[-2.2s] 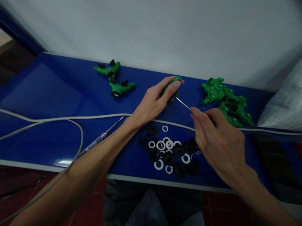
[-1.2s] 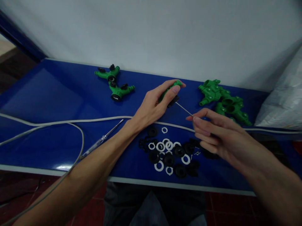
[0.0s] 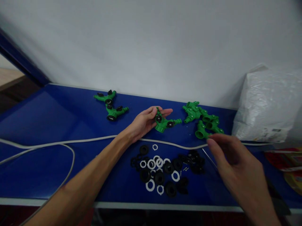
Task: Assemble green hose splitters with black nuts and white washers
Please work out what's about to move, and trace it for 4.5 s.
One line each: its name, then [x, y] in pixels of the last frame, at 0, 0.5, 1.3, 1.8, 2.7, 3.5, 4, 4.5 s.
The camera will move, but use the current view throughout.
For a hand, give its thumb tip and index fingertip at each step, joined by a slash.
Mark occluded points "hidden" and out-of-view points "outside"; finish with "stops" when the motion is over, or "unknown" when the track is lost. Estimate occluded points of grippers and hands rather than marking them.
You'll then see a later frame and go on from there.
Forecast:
green Y hose splitter: [163, 123] [176, 120] [182, 122] [183, 120] [186, 119] [181, 117] stops
small black O-ring: hidden hidden [141, 160] [144, 155] [163, 114] [164, 109] [164, 114] [170, 115]
left hand: [158, 107]/[162, 110] [165, 115]/[170, 114] [141, 161]/[145, 158] [140, 152]/[147, 155] [167, 116]/[159, 113] [165, 109]/[163, 109] [165, 111]/[165, 111] [170, 114]/[170, 114]
right hand: [205, 141]/[207, 139] [169, 120]/[169, 116] [178, 119]/[172, 118] [179, 118]/[172, 116] [180, 118]/[173, 115] [175, 115]/[174, 113] [176, 114]/[173, 114] [169, 119]/[186, 102]

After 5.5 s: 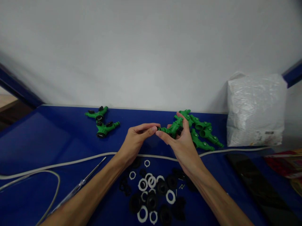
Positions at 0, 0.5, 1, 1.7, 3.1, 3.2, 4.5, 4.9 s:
green Y hose splitter: [174, 129] [172, 128] [170, 128] [168, 128] [162, 140] [162, 143] [159, 144] [160, 145]
small black O-ring: [158, 129] [159, 129] [155, 124] [154, 119] [144, 133] [144, 137] [146, 150] [148, 151]
small black O-ring: hidden hidden hidden hidden [127, 168] [129, 168] [161, 125] [163, 126]
left hand: [158, 128]/[159, 126] [159, 127]/[162, 125] [155, 126]/[155, 122] [152, 121]/[156, 123] [130, 168]/[129, 162] [131, 171]/[130, 166] [161, 124]/[162, 127] [162, 125]/[160, 132]

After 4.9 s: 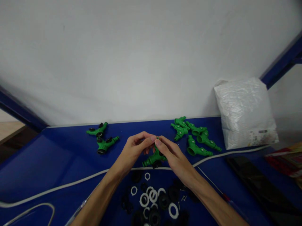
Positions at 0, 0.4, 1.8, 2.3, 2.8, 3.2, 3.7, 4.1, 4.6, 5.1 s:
green Y hose splitter: [156, 156] [157, 156] [158, 152] [158, 154] [158, 154] [157, 153] [157, 152] [159, 151] [152, 149] [157, 143]
small black O-ring: [157, 138] [157, 138] [158, 142] [160, 143] [159, 144] [158, 143] [157, 144] [159, 135] [157, 136] hidden
left hand: [156, 137]/[155, 143] [156, 137]/[157, 141] [158, 140]/[165, 139] [159, 139]/[165, 132] [160, 140]/[165, 142] [159, 140]/[164, 137] [158, 137]/[163, 135] [156, 136]/[160, 134] [149, 132]/[156, 135] [151, 136]/[155, 136]
right hand: [155, 140]/[151, 150] [157, 138]/[149, 146] [160, 141]/[151, 145] [162, 141]/[151, 146] [162, 143]/[152, 148] [161, 143]/[151, 144] [160, 144]/[150, 149] [162, 135]/[156, 142] [148, 149]/[149, 140] [157, 139]/[160, 135]

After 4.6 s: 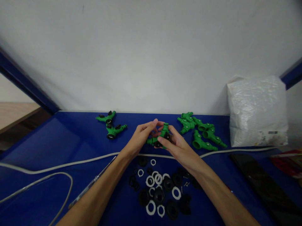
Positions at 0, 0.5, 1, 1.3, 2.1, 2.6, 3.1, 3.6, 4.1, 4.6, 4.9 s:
green Y hose splitter: [160, 136] [166, 132] [161, 130] [146, 119] [154, 123] [164, 130] stops
white washer: [159, 179] [159, 179] [159, 179] [158, 179] [156, 159] [164, 133] stops
left hand: [159, 120]/[165, 125] [160, 124]/[163, 125] [166, 133]/[163, 128] [147, 114]/[149, 114] [150, 117]/[156, 121] [161, 126]/[162, 125] [161, 124]/[163, 124] [163, 131]/[162, 121] stops
right hand: [158, 136]/[158, 129] [167, 128]/[169, 125] [166, 128]/[163, 132] [157, 182]/[157, 180] [153, 157]/[157, 157] [165, 131]/[169, 131] [163, 131]/[166, 124] [164, 131]/[165, 122] [163, 133]/[162, 126] stops

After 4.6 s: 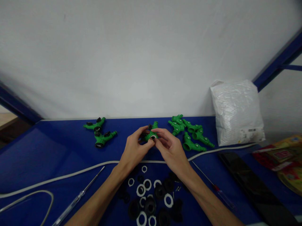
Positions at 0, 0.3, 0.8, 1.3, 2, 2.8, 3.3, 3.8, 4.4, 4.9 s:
left hand: [153, 138]/[152, 127] [153, 137]/[152, 126] [154, 135]/[152, 124] [154, 133]/[153, 124] [153, 133]/[153, 125] [151, 132]/[156, 136] [148, 133]/[153, 127] [150, 134]/[153, 124] [152, 134]/[150, 125] [149, 135]/[151, 125]

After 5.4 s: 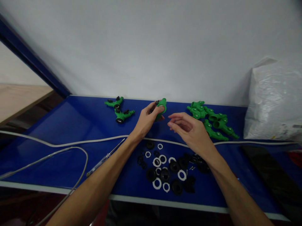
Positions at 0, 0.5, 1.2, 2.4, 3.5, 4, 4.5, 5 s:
green Y hose splitter: [161, 107] [158, 110] [162, 115] [162, 118] [165, 122] [163, 120] [159, 116] [162, 119]
white washer: [162, 109] [161, 109] [165, 115] hidden hidden [168, 120] [164, 115] [167, 119]
black threaded nut: [150, 144] [151, 145] [174, 118] [170, 120] [174, 123] [168, 142] [164, 151] [175, 119]
left hand: [164, 108]/[165, 108] [157, 101]/[164, 103] [165, 106]/[165, 116] [166, 107]/[164, 113] [169, 110]/[170, 115] [166, 108]/[169, 113] [158, 105]/[161, 108] [163, 108]/[165, 113]
right hand: [167, 124]/[168, 119] [153, 149]/[146, 141] [172, 123]/[175, 114] [171, 123]/[168, 118] [168, 123]/[178, 130] [169, 123]/[165, 114] [162, 160]/[156, 151] [174, 122]/[170, 116]

